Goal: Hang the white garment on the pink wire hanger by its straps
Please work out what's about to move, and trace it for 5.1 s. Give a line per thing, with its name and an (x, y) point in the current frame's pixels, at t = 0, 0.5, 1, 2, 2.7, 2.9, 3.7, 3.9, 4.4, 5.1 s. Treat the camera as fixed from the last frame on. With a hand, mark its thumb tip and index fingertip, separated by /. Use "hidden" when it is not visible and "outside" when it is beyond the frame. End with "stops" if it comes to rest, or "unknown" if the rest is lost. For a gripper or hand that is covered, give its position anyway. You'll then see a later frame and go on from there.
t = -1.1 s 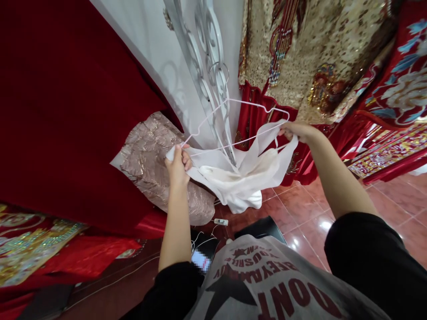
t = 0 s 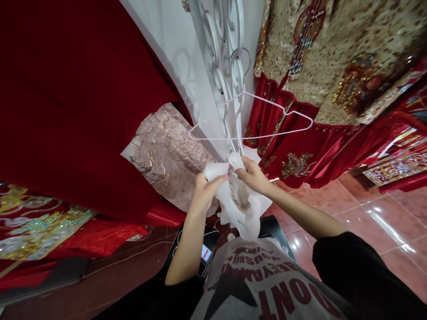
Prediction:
white sheer garment: (240, 200) (241, 206) (240, 205) (236, 179) (257, 182) (258, 184) (255, 184) (255, 185) (254, 182) (260, 173)
left hand: (228, 175)/(225, 167) (220, 175)/(220, 169) (212, 188)/(208, 187) (207, 132)/(205, 126) (214, 127)/(206, 137) (215, 127)/(207, 137) (215, 128)/(208, 136) (215, 129)/(209, 136) (214, 129)/(209, 136) (212, 126)/(205, 134)
right hand: (233, 171)/(231, 168) (226, 182)/(229, 172) (227, 178)/(235, 172) (256, 141)/(248, 136) (291, 149)/(292, 155) (289, 154)/(288, 161) (290, 171)/(290, 168) (286, 169)/(288, 169) (293, 150)/(296, 155) (296, 110)/(296, 108)

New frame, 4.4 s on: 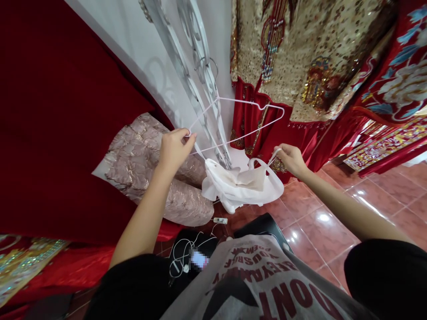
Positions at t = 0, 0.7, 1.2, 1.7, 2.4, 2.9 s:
white sheer garment: (240, 185) (245, 175) (238, 178) (231, 183) (217, 180) hidden
left hand: (194, 136)/(189, 144) (191, 134)/(185, 142) (185, 137)/(185, 135) (209, 182)/(210, 182) (153, 160)/(155, 153) unknown
right hand: (274, 149)/(278, 153) (271, 111)/(272, 109) (260, 128)/(258, 119) (227, 182)/(222, 169) (226, 179)/(221, 172) (185, 150)/(191, 153)

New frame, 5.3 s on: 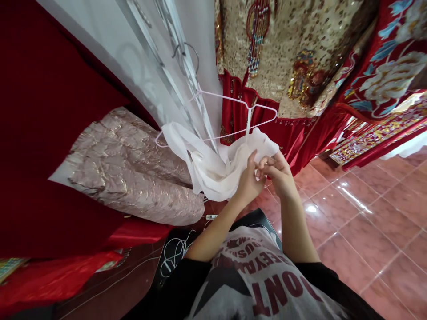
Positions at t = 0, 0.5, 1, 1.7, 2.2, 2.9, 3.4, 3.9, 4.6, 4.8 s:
white sheer garment: (223, 169) (219, 170) (231, 173) (241, 173) (244, 170) (228, 174) (225, 171) (224, 171) (225, 175) (224, 175)
left hand: (266, 177)/(261, 152) (260, 145)/(259, 154) (290, 137)/(271, 145) (247, 133)/(251, 131) (234, 141)/(241, 134) (233, 142)/(238, 142) (201, 143)/(200, 133) (187, 140)/(180, 142) (185, 142)/(179, 149) (179, 136)/(178, 143)
right hand: (261, 169)/(259, 151) (267, 162)/(261, 153) (292, 142)/(284, 137) (302, 102)/(294, 110) (285, 90)/(292, 101) (257, 87)/(262, 105) (246, 120)/(242, 107) (214, 144)/(207, 145) stops

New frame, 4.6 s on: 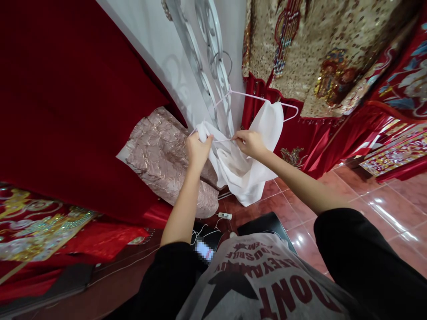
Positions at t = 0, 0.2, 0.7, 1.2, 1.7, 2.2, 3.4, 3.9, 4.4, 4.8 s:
white sheer garment: (244, 169) (243, 168) (229, 173) (235, 176) (239, 171) (239, 173) (248, 170) (237, 182) (232, 192) (224, 188)
pink wire hanger: (237, 116) (236, 116) (233, 118) (230, 119) (231, 116) (230, 117) (235, 114) (220, 117) stops
left hand: (210, 137)/(205, 142) (207, 130)/(205, 136) (164, 139)/(162, 138) (169, 137)/(187, 147) (173, 135)/(186, 151) (173, 135)/(186, 151) (178, 137)/(190, 149) (195, 158)/(195, 158) (193, 172)/(191, 175) (166, 174)/(170, 172)
right hand: (238, 141)/(231, 141) (237, 141)/(230, 142) (234, 142)/(228, 143) (232, 143)/(226, 145) (261, 119)/(270, 111) (268, 106)/(270, 118) (304, 102)/(305, 107) (278, 141)/(278, 141) (253, 164)/(253, 160) (225, 134)/(236, 143)

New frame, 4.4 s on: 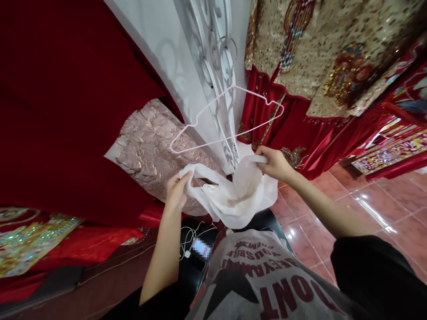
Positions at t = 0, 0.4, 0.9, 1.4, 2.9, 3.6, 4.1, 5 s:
white sheer garment: (235, 194) (227, 190) (226, 180) (236, 175) (249, 168) (240, 174) (244, 175) (240, 178)
pink wire hanger: (231, 115) (231, 115) (231, 115) (255, 111) (240, 110) stops
left hand: (194, 172)/(190, 175) (165, 176)/(169, 172) (183, 127)/(184, 122) (200, 125)/(208, 123) (198, 117)/(199, 126) (199, 117)/(195, 129) (199, 121)/(194, 125) (205, 146)/(204, 148)
right hand: (258, 165)/(258, 161) (229, 132)/(239, 141) (238, 136)/(249, 146) (242, 136)/(250, 146) (314, 88)/(313, 84) (267, 119)/(266, 109) (277, 92)/(283, 87) (231, 140)/(226, 142)

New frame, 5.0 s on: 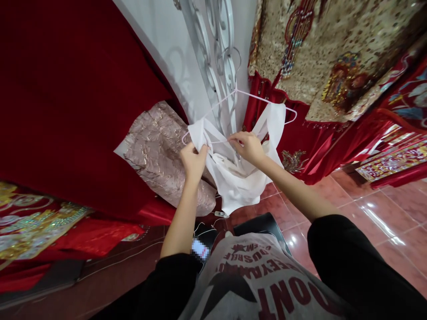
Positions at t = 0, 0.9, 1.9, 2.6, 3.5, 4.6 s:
white sheer garment: (239, 178) (231, 178) (237, 175) (242, 171) (221, 175) (232, 174)
left hand: (207, 147)/(205, 148) (188, 127)/(188, 131) (188, 127)/(190, 130) (190, 127)/(189, 131) (154, 153)/(159, 141) (210, 124)/(205, 119)
right hand: (231, 142)/(227, 144) (236, 141)/(228, 140) (271, 118)/(279, 123) (309, 96)/(319, 106) (239, 134)/(240, 130) (239, 138)/(242, 144)

